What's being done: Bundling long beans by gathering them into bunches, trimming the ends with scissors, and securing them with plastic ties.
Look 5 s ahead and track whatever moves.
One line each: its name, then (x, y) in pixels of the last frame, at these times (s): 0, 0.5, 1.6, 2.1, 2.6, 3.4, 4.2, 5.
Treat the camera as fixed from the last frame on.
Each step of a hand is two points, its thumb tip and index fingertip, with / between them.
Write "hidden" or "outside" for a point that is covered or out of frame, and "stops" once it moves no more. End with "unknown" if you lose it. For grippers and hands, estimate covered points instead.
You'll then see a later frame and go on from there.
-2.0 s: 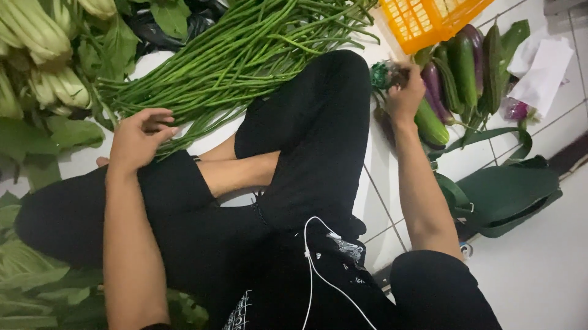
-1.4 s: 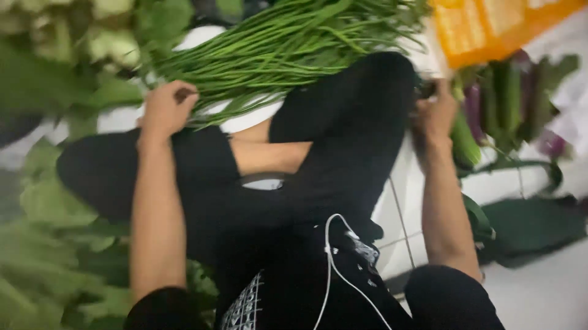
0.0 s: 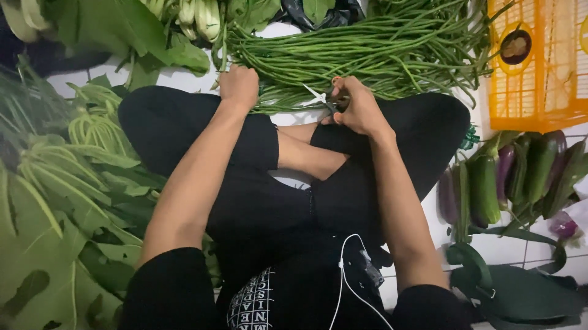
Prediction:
small black-handled scissors: (325, 99) (312, 93) (296, 89) (299, 83) (298, 81) (304, 85) (306, 94) (371, 84)
bunch of long beans: (335, 91) (342, 82) (346, 78) (349, 76) (350, 74) (353, 75) (350, 80) (350, 80)
green plastic tie: (261, 90) (265, 80) (271, 75) (276, 72) (276, 66) (281, 59) (268, 57) (338, 85)
left hand: (246, 88)/(247, 91) (257, 86)/(260, 73) (259, 76)/(267, 68) (259, 77)/(268, 67) (272, 71)/(268, 66) (282, 81)/(276, 46) (272, 62)/(270, 59) (288, 89)/(287, 85)
right hand: (331, 118)/(334, 93) (322, 111)/(326, 103) (304, 102)/(306, 88) (308, 94)/(311, 83) (308, 94)/(311, 84) (308, 97)/(313, 88) (309, 111)/(309, 90) (351, 88)/(363, 79)

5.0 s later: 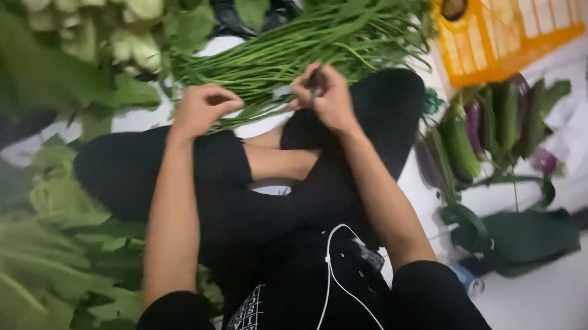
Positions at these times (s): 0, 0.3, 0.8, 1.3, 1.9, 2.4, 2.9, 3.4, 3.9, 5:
small black-handled scissors: (315, 82) (474, 95) (453, 106) (439, 111) (475, 116) (379, 44) (268, 62) (252, 62) (249, 65) (236, 81)
bunch of long beans: hidden hidden hidden hidden (287, 75) (289, 70) (286, 50) stops
green plastic tie: (283, 92) (454, 81) (445, 99) hidden hidden hidden hidden hidden hidden hidden
left hand: (237, 106)/(236, 102) (231, 101)/(231, 91) (231, 100)/(227, 89) (226, 97)/(223, 88) (209, 112)/(210, 103) (212, 103)/(217, 101) (211, 92)/(209, 88) (204, 79)/(201, 85) (208, 91)/(191, 76) (205, 80)/(199, 74)
right hand: (297, 91)/(306, 80) (456, 84)/(475, 80) (451, 113)/(458, 96) (432, 122)/(440, 107) (457, 122)/(485, 111) (359, 73)/(386, 52) (274, 78)/(281, 61) (260, 78)/(261, 53) (260, 81)/(257, 56) (247, 94)/(240, 73)

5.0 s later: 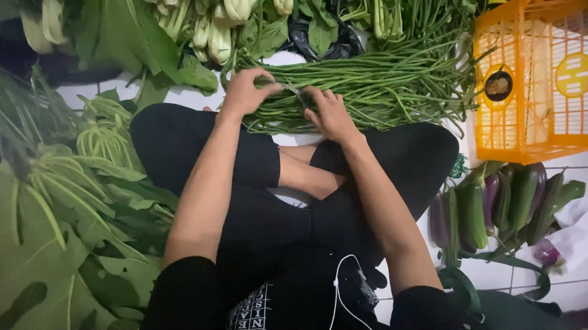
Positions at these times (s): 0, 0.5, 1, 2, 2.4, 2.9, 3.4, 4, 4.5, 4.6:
small black-handled scissors: (300, 95) (309, 93) (315, 94) (311, 93) (338, 87) (309, 74) (303, 89) (452, 102) (486, 166) (477, 165)
bunch of long beans: (349, 81) (356, 75) (360, 78) (361, 81) (362, 76) (365, 81) (362, 82) (355, 92) stops
green plastic tie: (276, 84) (283, 78) (287, 81) (290, 89) (292, 73) (293, 87) (296, 86) (437, 92) (476, 159) (470, 158)
left hand: (276, 87)/(271, 81) (274, 75)/(272, 70) (277, 75)/(280, 72) (285, 81)/(289, 80) (283, 80)/(284, 77) (283, 91)/(282, 82) stops
right hand: (306, 109)/(306, 89) (315, 113)/(325, 89) (321, 113)/(328, 90) (320, 105)/(326, 95) (328, 92)/(337, 77) (296, 95)/(300, 69) (306, 93)/(302, 75) (443, 98)/(459, 87) (478, 168)/(489, 157) (470, 173)/(481, 161)

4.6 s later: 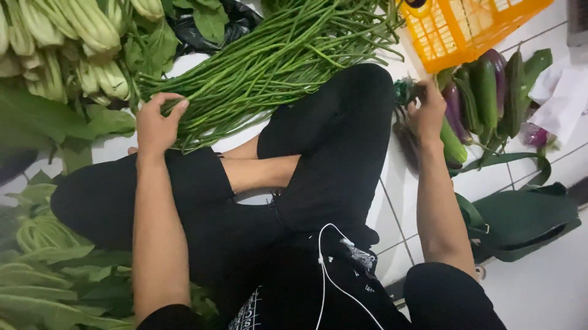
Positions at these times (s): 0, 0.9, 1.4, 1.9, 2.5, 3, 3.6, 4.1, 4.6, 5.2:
small black-handled scissors: (416, 93) (405, 103) (407, 97) (417, 100) (394, 67) (387, 65) (346, 60) (265, 83) (261, 88) (214, 97)
bunch of long beans: (257, 74) (253, 76) (183, 74) hidden hidden hidden hidden hidden hidden hidden
bunch of long beans: hidden hidden hidden hidden hidden hidden (239, 68) (247, 67) stops
left hand: (184, 101)/(182, 99) (188, 114)/(178, 95) (297, 202)/(308, 192) (342, 164)/(353, 152) (259, 150)/(267, 144) (421, 246)/(440, 231) (233, 107)/(230, 96) (162, 107)/(160, 98) (165, 101)/(161, 96) (159, 97)/(157, 93)
right hand: (413, 103)/(416, 87) (406, 106)/(410, 90) (406, 106)/(411, 92) (415, 105)/(421, 90) (379, 62)/(394, 50) (368, 67)/(384, 53) (347, 79)/(357, 75) (280, 98)/(280, 90) (275, 102)/(273, 89) (231, 114)/(230, 99)

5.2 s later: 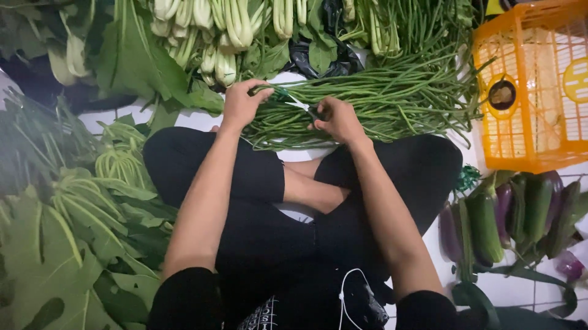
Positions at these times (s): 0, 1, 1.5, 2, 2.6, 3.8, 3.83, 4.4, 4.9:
small black-handled scissors: (307, 108) (308, 109) (308, 109) (311, 112) (311, 118) (302, 100) (302, 100) (326, 84) (443, 91)
green plastic tie: (279, 94) (288, 92) (290, 92) (291, 98) (289, 97) (293, 94) (293, 94) (316, 84) (426, 93)
left hand: (270, 92)/(269, 87) (274, 90)/(274, 86) (276, 92)/(275, 88) (277, 94)/(278, 91) (276, 93)/(277, 89) (282, 103)/(282, 96) (282, 103)/(282, 96) (286, 110)/(290, 103) (281, 106)/(286, 96)
right hand: (314, 127)/(318, 115) (317, 124)/(322, 110) (315, 124)/(319, 113) (308, 127)/(319, 117) (314, 138)/(325, 124) (298, 109)/(313, 101) (298, 108)/(313, 101) (316, 87)/(327, 80) (432, 98)/(452, 95)

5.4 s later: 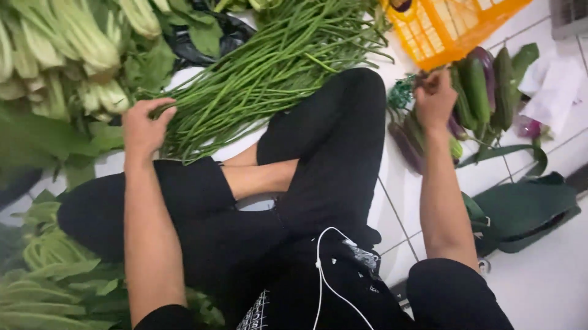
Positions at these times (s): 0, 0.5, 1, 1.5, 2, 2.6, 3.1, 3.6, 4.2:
small black-handled scissors: (429, 82) (407, 97) (402, 63) (281, 74) (277, 72) (276, 70) (276, 72) stops
bunch of long beans: hidden hidden hidden hidden (233, 60) (233, 60) (232, 69) (244, 68) (236, 70)
green plastic tie: (413, 82) (400, 92) hidden hidden hidden hidden hidden hidden hidden
left hand: (172, 109)/(173, 101) (168, 118)/(163, 109) (174, 125)/(163, 109) (177, 130)/(168, 112) (177, 129)/(168, 112) (172, 132)/(176, 130) (156, 105)/(157, 92) (163, 105)/(170, 110) (171, 112)/(165, 109)
right hand: (420, 89)/(428, 83) (403, 104)/(411, 97) (397, 79)/(406, 78) (290, 91)/(291, 84) (286, 92)/(292, 85) (286, 88)/(294, 77) (287, 94)/(289, 74) (287, 90)/(291, 71) (284, 94)/(293, 80)

